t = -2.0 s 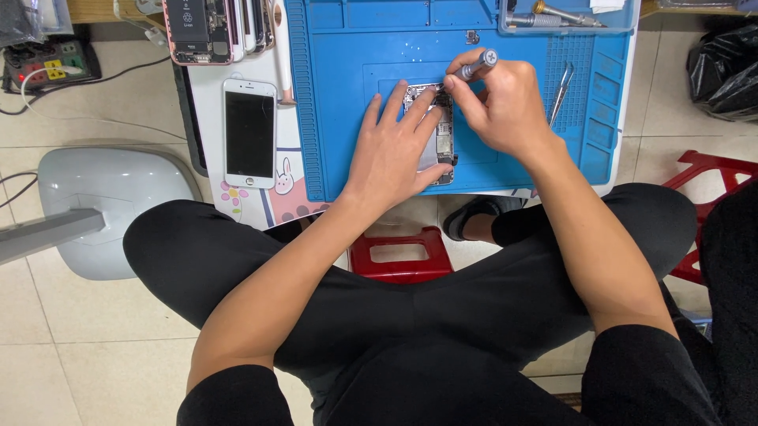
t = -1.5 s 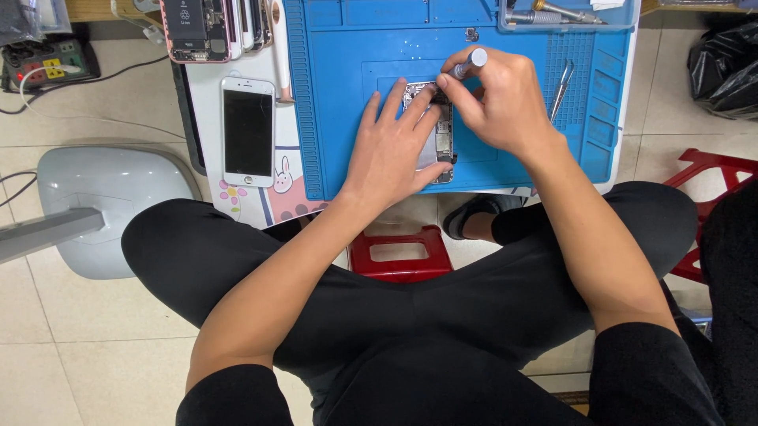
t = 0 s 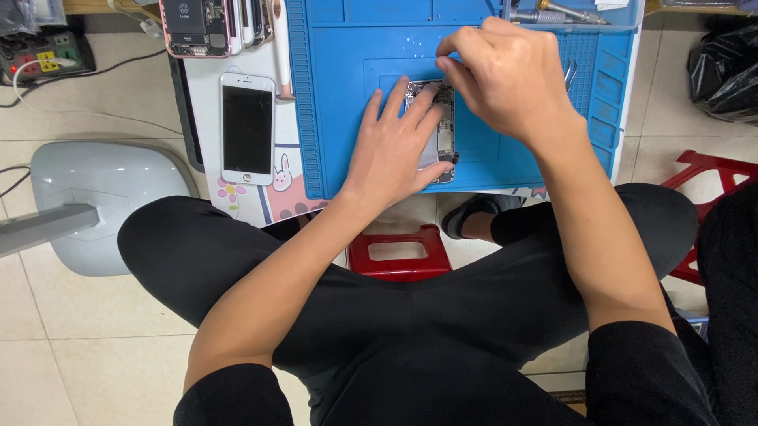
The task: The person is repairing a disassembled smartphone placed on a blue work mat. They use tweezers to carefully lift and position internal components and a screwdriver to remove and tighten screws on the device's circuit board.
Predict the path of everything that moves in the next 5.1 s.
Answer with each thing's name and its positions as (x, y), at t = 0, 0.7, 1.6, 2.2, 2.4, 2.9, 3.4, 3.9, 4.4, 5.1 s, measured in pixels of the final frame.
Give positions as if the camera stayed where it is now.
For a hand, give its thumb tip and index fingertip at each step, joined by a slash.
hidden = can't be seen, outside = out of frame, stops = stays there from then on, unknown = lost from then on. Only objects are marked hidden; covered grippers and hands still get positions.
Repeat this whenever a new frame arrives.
silver precision screwdriver: hidden hidden (461, 69) (457, 69) (462, 65) (458, 68) (529, 42) (542, 46) (549, 42) (549, 42)
right hand: (446, 52)/(454, 56) (445, 49)/(446, 51) (444, 60)/(459, 53) (442, 61)/(459, 57) (441, 67)/(465, 45) (448, 64)/(459, 49) (506, 33)/(525, 30) (515, 48)/(538, 28) (523, 54)/(544, 23) (523, 53)/(542, 24)

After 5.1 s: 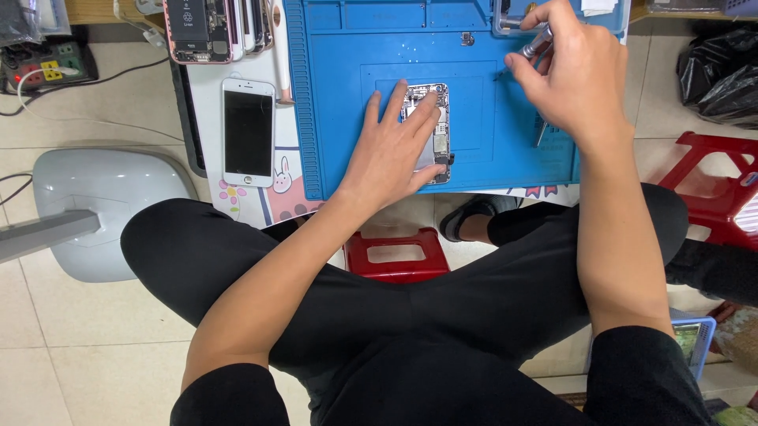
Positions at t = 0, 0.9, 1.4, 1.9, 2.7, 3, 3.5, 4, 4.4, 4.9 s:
silver precision screwdriver: (537, 46) (576, 18) outside outside outside outside outside outside (607, 0) (607, 25)
left hand: (448, 167)/(438, 106) (448, 167)/(436, 107) (449, 167)/(437, 107) (447, 167)/(436, 108) (448, 166)/(438, 103) (430, 98)/(425, 82) (419, 20)/(418, 26) (425, 26)/(413, 40) (429, 25)/(420, 22) (430, 12)/(421, 11)
right hand: (513, 57)/(529, 29) (545, 11)/(565, 9) outside outside outside outside outside outside (595, 1)/outside (594, 23)/(603, 14)

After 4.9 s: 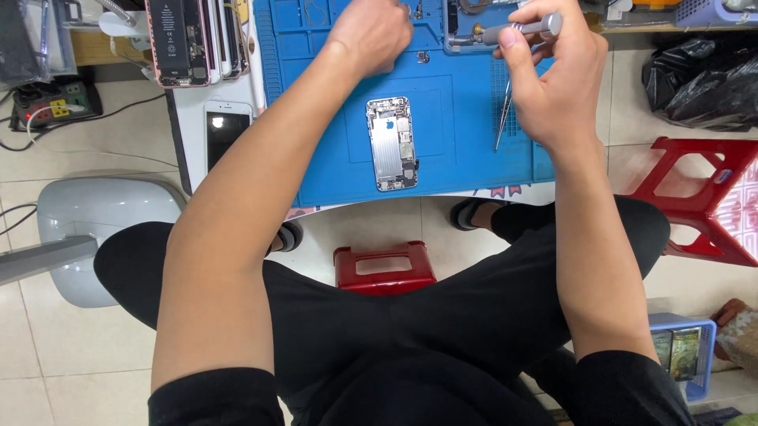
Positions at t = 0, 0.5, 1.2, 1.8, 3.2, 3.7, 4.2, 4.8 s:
silver precision screwdriver: (519, 31) (459, 59) (481, 50) (469, 74) (458, 73) (464, 59) (423, 77) (419, 79)
left hand: (392, 37)/(385, 36) (343, 71)/(337, 85) (390, 98)/(389, 90) (400, 103)/(392, 96) (397, 99)/(393, 90) (387, 123)/(377, 95) (402, 149)/(384, 106) (403, 151)/(386, 107)
right hand: (508, 30)/(514, 23) (442, 71)/(448, 66) (458, 51)/(459, 49) (438, 75)/(436, 76) (429, 74)/(428, 75) (438, 58)/(435, 62) (403, 80)/(404, 84) (400, 83)/(401, 84)

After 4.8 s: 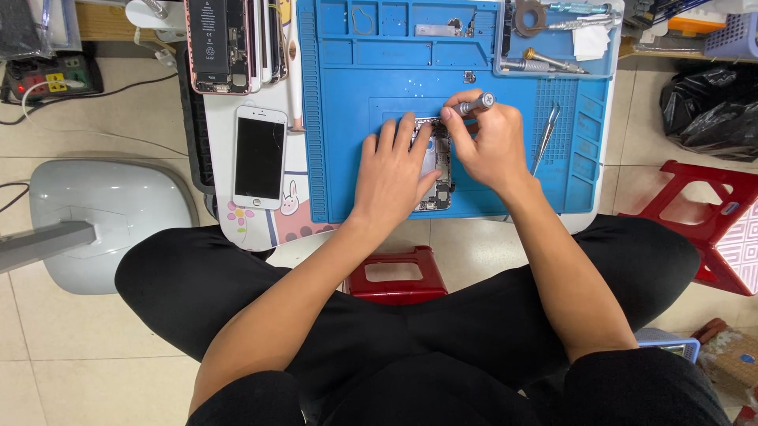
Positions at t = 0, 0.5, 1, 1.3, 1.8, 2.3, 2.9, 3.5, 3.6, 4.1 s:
silver precision screwdriver: (469, 106) (457, 111) hidden hidden hidden (459, 115) (577, 46) (560, 48) stops
right hand: (449, 108)/(449, 109) (436, 113)/(439, 110) (448, 98)/(448, 91) (443, 96)/(443, 86) (443, 97)/(433, 88) (467, 96)/(462, 81) (596, 51)/(587, 41) (578, 53)/(571, 45) (527, 59)/(523, 57) (423, 119)/(424, 118)

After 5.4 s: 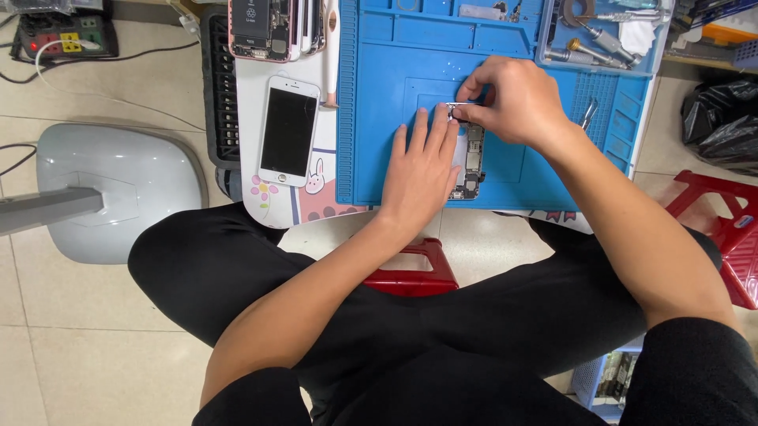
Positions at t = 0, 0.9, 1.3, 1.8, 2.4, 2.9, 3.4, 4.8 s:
curved metal tweezers: (587, 115) (587, 115) (587, 115) (587, 115) (587, 115) (587, 115) (602, 141) (588, 136)
left hand: (460, 166)/(454, 120) (460, 166)/(454, 121) (461, 167)/(453, 122) (461, 167)/(450, 119) (462, 167)/(450, 119) (463, 165)/(450, 111) (463, 162)/(468, 106) (463, 160)/(483, 139)
right hand: (459, 110)/(464, 105) (460, 107)/(462, 103) (444, 107)/(461, 106) (445, 105)/(461, 102) (468, 99)/(462, 107) (590, 94)/(595, 99) (586, 131)/(590, 140) (476, 171)/(484, 183)

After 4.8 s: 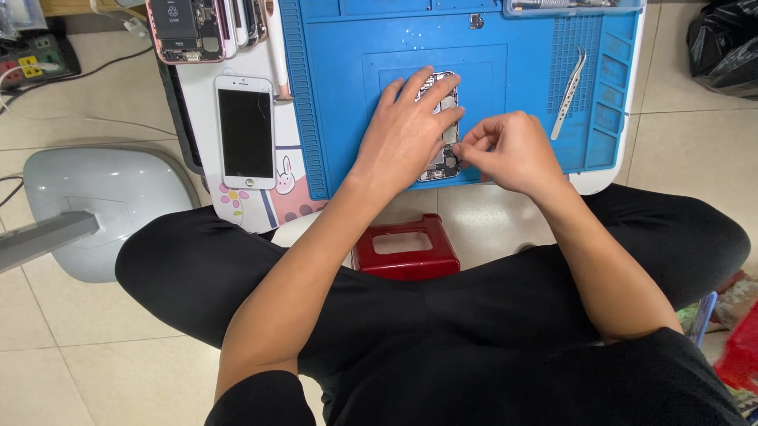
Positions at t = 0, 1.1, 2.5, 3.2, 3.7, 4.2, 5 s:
curved metal tweezers: (568, 95) (568, 95) (568, 95) (568, 95) (571, 96) (566, 103) (615, 89)
opened smartphone chassis with circuit board: (442, 128) (442, 126) (440, 128) (439, 130) (429, 127) (423, 129) (418, 131)
left hand: (439, 137)/(458, 111) (456, 144)/(454, 117) (442, 144)/(471, 109) (441, 141)/(455, 120) (434, 129)/(423, 91) (434, 121)/(394, 84) (413, 117)/(417, 103)
right hand: (453, 148)/(463, 159) (455, 151)/(471, 162) (458, 143)/(484, 161) (454, 149)/(471, 164) (556, 75)/(586, 68) (593, 88)/(564, 82) (582, 84)/(579, 79)

